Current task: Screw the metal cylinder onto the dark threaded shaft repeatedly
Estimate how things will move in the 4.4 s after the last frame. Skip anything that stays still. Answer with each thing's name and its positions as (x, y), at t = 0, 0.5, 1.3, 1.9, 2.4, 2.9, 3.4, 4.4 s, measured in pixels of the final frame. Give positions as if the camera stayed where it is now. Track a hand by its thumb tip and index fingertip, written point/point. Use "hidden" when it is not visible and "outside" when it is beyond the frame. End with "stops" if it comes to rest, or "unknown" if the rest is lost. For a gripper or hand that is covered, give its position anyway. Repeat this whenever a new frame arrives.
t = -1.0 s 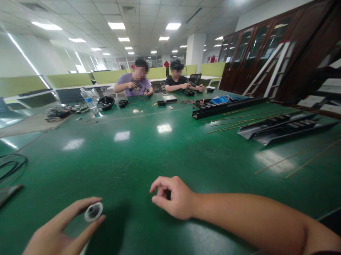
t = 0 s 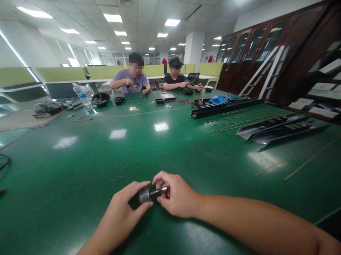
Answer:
left hand: (149, 202)/(151, 188) (148, 202)/(150, 193) (149, 205)/(151, 196) (150, 207)/(151, 195) (149, 206)/(150, 195) (148, 207)/(149, 195) (147, 207)/(149, 195) (145, 208)/(147, 195)
right hand: (161, 201)/(154, 188) (160, 203)/(154, 192) (157, 204)/(157, 200) (157, 207)/(158, 202) stops

